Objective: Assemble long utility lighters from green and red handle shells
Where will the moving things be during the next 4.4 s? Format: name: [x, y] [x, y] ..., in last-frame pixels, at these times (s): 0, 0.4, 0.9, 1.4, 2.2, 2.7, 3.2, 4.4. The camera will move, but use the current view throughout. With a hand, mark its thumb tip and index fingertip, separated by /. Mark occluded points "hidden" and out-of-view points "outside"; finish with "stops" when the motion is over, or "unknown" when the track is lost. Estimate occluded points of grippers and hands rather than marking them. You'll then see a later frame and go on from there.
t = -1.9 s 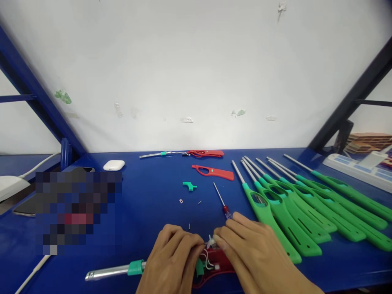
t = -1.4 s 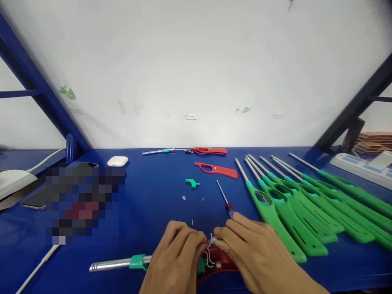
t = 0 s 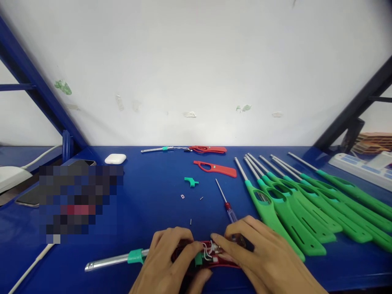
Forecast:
red utility lighter with metal nozzle: [190, 256] [191, 255] [191, 255] [181, 252] stops
red handle cover shell: [216, 169] [216, 169] [216, 169] [216, 169] [216, 169] [217, 169] [222, 168] [204, 257]
right hand: [237, 245]/[211, 238] [239, 254]/[211, 240] [223, 256]/[208, 235] [215, 262]/[199, 248] [212, 263]/[200, 246] [231, 173]/[217, 165] [256, 180]/[219, 167] [230, 257]/[203, 243]

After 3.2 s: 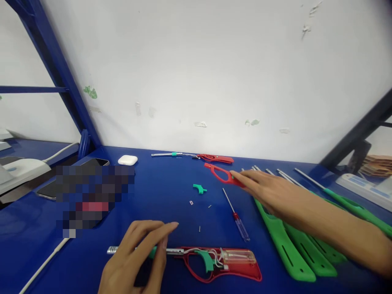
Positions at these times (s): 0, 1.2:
red handle cover shell: [232, 177] [215, 263]
left hand: [161, 239]/[173, 225] [179, 251]/[189, 249]
right hand: [264, 192]/[229, 176] [239, 267]/[213, 251]

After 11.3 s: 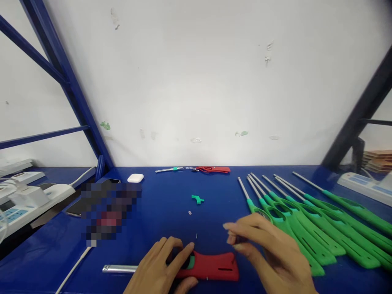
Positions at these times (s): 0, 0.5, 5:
red utility lighter with metal nozzle: [189, 266] [190, 267] [249, 233]
red handle cover shell: [208, 266] [209, 267] [256, 252]
red handle cover shell: [214, 168] [214, 168] [176, 236]
left hand: [187, 275]/[193, 246] [189, 276]/[194, 246] [156, 225]/[168, 222]
right hand: [239, 241]/[225, 229] [245, 242]/[223, 229] [214, 205]/[214, 209]

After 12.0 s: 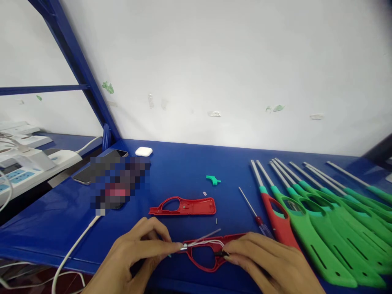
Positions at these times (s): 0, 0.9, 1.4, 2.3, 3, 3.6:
green plastic trigger: [213, 180] [213, 180] [213, 180] [215, 180] [208, 247] hidden
left hand: [168, 243]/[188, 253] [171, 245]/[186, 252] [176, 246]/[180, 261] [197, 183]/[209, 178] [186, 241]/[202, 241] unknown

